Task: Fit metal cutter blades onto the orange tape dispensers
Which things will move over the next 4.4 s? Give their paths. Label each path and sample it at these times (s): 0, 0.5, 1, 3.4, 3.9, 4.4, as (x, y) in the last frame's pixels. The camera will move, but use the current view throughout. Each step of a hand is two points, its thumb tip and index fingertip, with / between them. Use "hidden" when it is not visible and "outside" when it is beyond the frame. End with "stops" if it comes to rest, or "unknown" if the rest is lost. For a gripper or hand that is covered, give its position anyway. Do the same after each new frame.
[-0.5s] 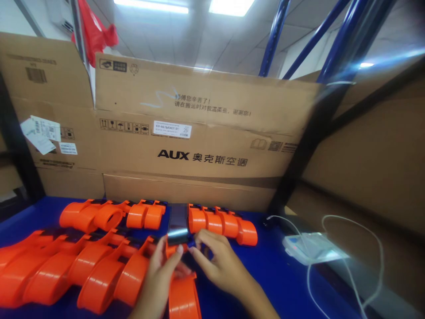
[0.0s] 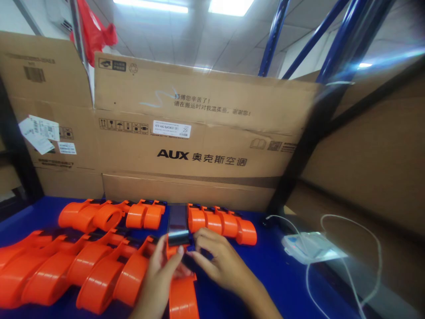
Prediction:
orange tape dispenser: (181, 282) (182, 282) (191, 287) (187, 285) (183, 281) (184, 278)
left hand: (185, 243)/(179, 235) (184, 244)/(178, 236) (196, 265)/(190, 235) (185, 250)/(187, 239) (173, 238)/(182, 234) unknown
right hand: (192, 250)/(199, 259) (195, 249)/(204, 257) (195, 244)/(191, 230) (207, 227)/(205, 228) (199, 230)/(193, 230) (191, 245)/(188, 236)

